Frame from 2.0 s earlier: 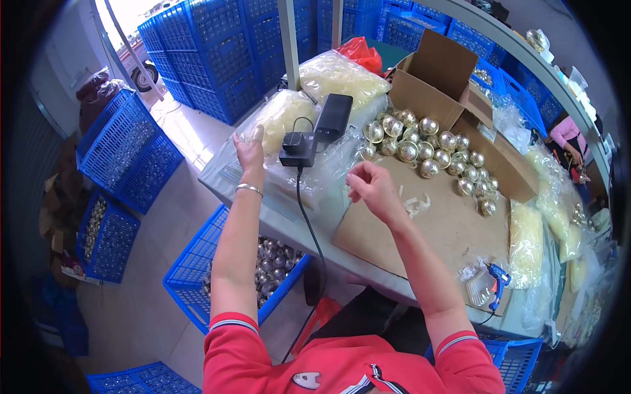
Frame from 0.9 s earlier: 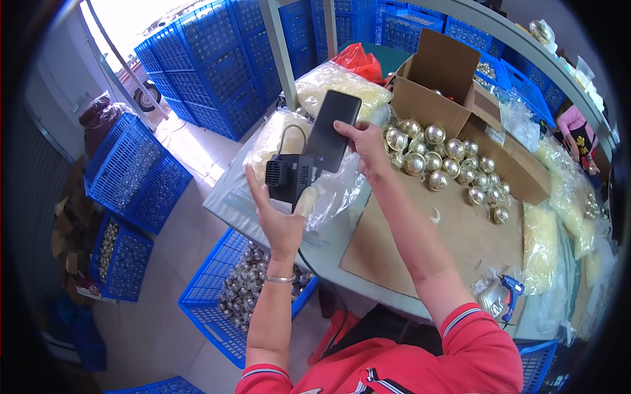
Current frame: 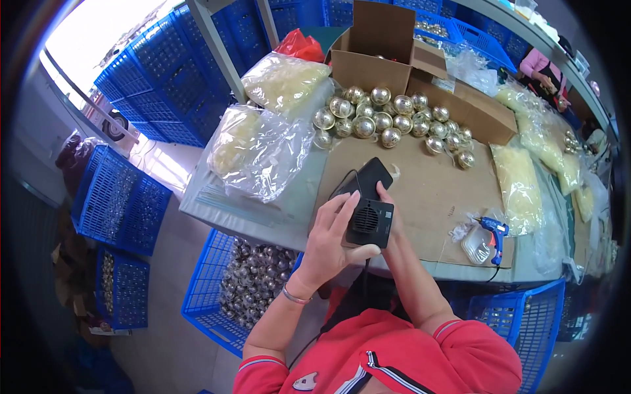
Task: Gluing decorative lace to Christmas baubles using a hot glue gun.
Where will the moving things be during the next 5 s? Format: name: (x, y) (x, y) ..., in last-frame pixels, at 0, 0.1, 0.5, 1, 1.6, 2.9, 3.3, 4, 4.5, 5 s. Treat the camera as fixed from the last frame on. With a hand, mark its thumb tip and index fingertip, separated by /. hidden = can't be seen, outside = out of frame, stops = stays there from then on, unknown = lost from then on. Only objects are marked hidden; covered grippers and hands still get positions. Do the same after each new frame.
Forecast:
black power bank: (366, 183) (368, 183) (378, 186) (373, 205) (347, 221) (267, 128) stops
black fan-cooled device with cable: (370, 223) (372, 222) (385, 227) (380, 252) (348, 275) (217, 184) (208, 181) (216, 185) stops
clear bag of cream lace bows: (253, 150) (253, 150) (243, 145) (209, 257) (272, 372) (289, 326) (296, 318) (280, 328) (260, 304) (255, 204)
left hand: (372, 242)/(347, 190) (361, 231)/(336, 189) (252, 161)/(246, 152) (171, 297)/(177, 278) (323, 298)/(337, 276) (207, 206)/(218, 197) (199, 197)/(207, 193) (178, 204)/(174, 202) (80, 195)/(87, 173) (265, 205)/(249, 159)
right hand: (378, 180)/(356, 188) (380, 182)/(359, 188) (396, 183)/(374, 184) (391, 201)/(371, 203) (359, 214)/(342, 217) (299, 140)/(308, 127) (314, 187)/(316, 171) (283, 315)/(269, 302) (264, 282)/(250, 278) (258, 190)/(243, 179)

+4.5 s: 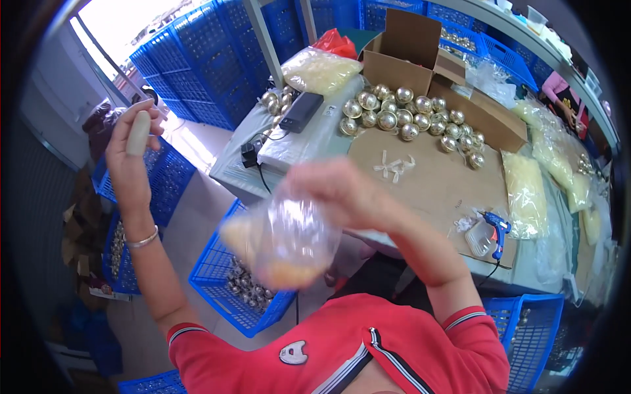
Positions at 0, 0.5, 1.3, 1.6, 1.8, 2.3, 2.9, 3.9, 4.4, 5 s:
clear bag of cream lace bows: (281, 244) (292, 168) (336, 158) (353, 174) (350, 187) (345, 179) (349, 179) (381, 180) (372, 170) (322, 129)
left hand: (144, 121)/(154, 106) (304, 155)/(298, 116) (309, 161)/(314, 157) (328, 168)/(336, 170) (311, 163)/(329, 173) (269, 151)/(301, 150) (297, 168)/(313, 165) (338, 180)/(363, 145) (329, 160)/(349, 122) (322, 152)/(332, 120)
right hand: (295, 211)/(284, 204) (298, 146)/(289, 134) (370, 165)/(371, 159) (385, 161)/(379, 157) (381, 152)/(385, 164) (380, 187)/(382, 148) (386, 154)/(385, 150) (414, 173)/(414, 156) (395, 215)/(396, 212) (355, 150)/(351, 135)

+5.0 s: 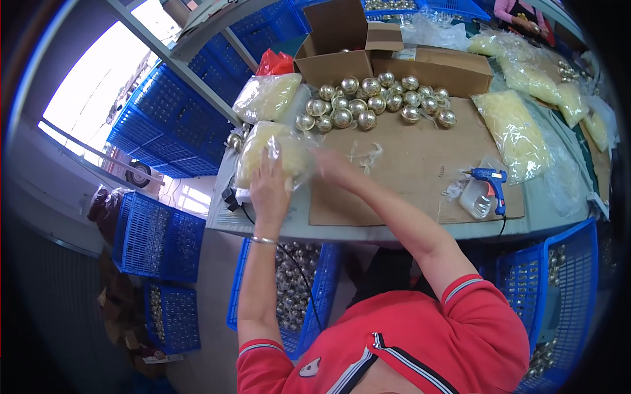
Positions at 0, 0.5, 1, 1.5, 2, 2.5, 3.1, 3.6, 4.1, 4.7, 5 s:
clear bag of cream lace bows: (276, 156) (284, 154) (285, 157) (286, 154) (286, 159) (291, 162) (287, 163) (283, 169) (284, 176) stops
bunch of loose cream lace bows: hidden hidden hidden hidden (328, 160) (337, 170) (347, 173) (344, 176) (347, 180) stops
left hand: (282, 177)/(277, 146) (272, 175)/(259, 160) (252, 152)/(253, 152) (260, 151)/(254, 138) (304, 166)/(297, 144) (294, 164)/(279, 145) (262, 143)/(244, 135) (250, 153)/(236, 155) (255, 159)/(240, 158) (221, 198)/(251, 181) (470, 277)/(476, 388)
right hand: (317, 160)/(309, 148) (305, 173)/(300, 146) (293, 160)/(290, 154) (310, 169)/(307, 167) (319, 183)/(314, 171) (340, 195)/(331, 178) (322, 181)/(319, 158) (333, 190)/(333, 177) (331, 188)/(333, 174) (388, 152)/(385, 146) (369, 137)/(367, 135)

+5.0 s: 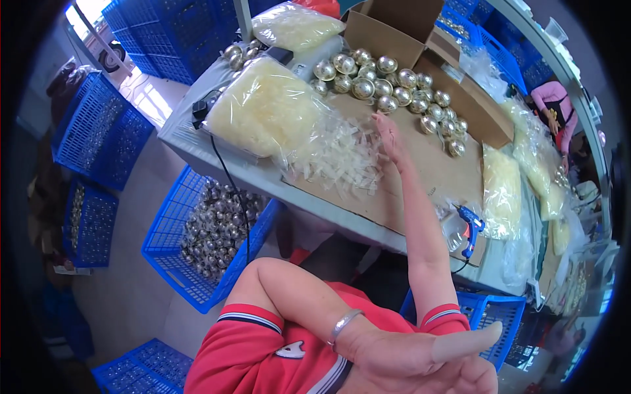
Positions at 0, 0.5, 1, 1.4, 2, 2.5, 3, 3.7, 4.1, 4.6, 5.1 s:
gold bauble with ribbon loop: (456, 149) (456, 149) (456, 149) (456, 149) (456, 149) (456, 149) (456, 149) (456, 149) (451, 147) (442, 182) (383, 249)
left hand: (494, 316)/outside (487, 332)/outside (444, 339)/(426, 382) (390, 192)/(397, 179) (423, 190)/(433, 173) (440, 306)/(447, 310) (424, 264)/(444, 292) (351, 316)/(469, 364) (324, 282)/(427, 333) (495, 347)/(500, 338) (383, 247)/(385, 229)
right hand: (378, 119)/(373, 116) (405, 98)/(396, 93) (446, 93)/(433, 97) (461, 137)/(449, 144) (399, 344)/(400, 339) (483, 312)/(485, 294) (480, 350)/(470, 318) (445, 252)/(439, 242) (449, 143)/(462, 142) (434, 192)/(446, 172) (376, 261)/(387, 243)

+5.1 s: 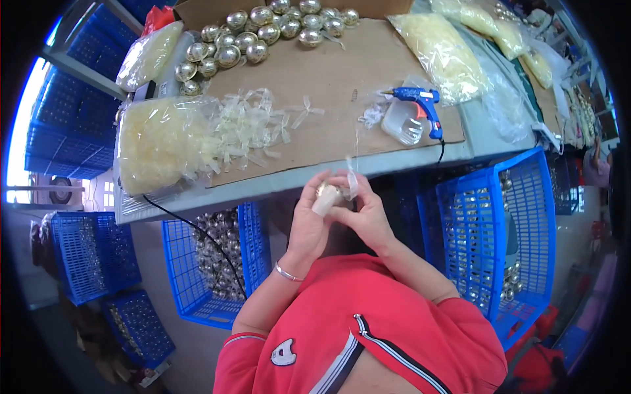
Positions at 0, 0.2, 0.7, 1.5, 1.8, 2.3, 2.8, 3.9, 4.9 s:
gold bauble with ribbon loop: (330, 193) (324, 200) (326, 215) (339, 209) (341, 212) (344, 209) (329, 197) (296, 191) (291, 188)
blue hot glue gun: (420, 102) (420, 102) (420, 102) (420, 102) (420, 102) (420, 102) (420, 102) (406, 167) (369, 177)
left hand: (328, 191)/(325, 170) (323, 198)/(323, 183) (315, 203)/(322, 194) (330, 201)/(335, 191) (334, 209)/(337, 195) (340, 197)/(322, 166) (342, 189)/(312, 156) (250, 180)/(262, 150) (251, 181)/(257, 154)
right hand: (331, 208)/(333, 184) (348, 190)/(343, 188) (349, 172)/(345, 178) (362, 191)/(361, 189) (363, 190)/(365, 189) (358, 203)/(360, 198) (389, 180)/(393, 180) (399, 196)/(389, 182) (367, 201)/(366, 182)

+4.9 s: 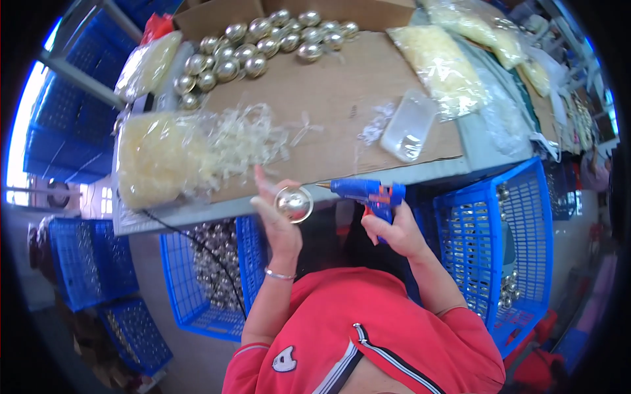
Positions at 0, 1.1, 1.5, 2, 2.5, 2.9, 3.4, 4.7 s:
gold bauble with ribbon loop: (293, 203) (380, 201) (383, 208) (387, 216) (391, 224) (374, 233) (370, 236) hidden
blue hot glue gun: (370, 194) (367, 158) (419, 156) (421, 162) (403, 186) (383, 197) (377, 203) (360, 221)
long translucent glue stick: hidden hidden hidden hidden (315, 222) (502, 187) (480, 206) (425, 244)
left hand: (253, 197)/(259, 169) (399, 193)/(389, 203) (400, 193)/(397, 179) (400, 192)/(396, 183) (404, 233)/(396, 237) (396, 239)/(389, 238) (389, 242)/(381, 240) (376, 246)/(375, 236)
right hand: (367, 218)/(367, 199) (379, 188)/(381, 172) (186, 217)/(183, 213) (195, 214)/(196, 209) (383, 274)/(383, 271) (440, 252)/(443, 253) (422, 206)/(412, 203) (444, 256)/(445, 250)

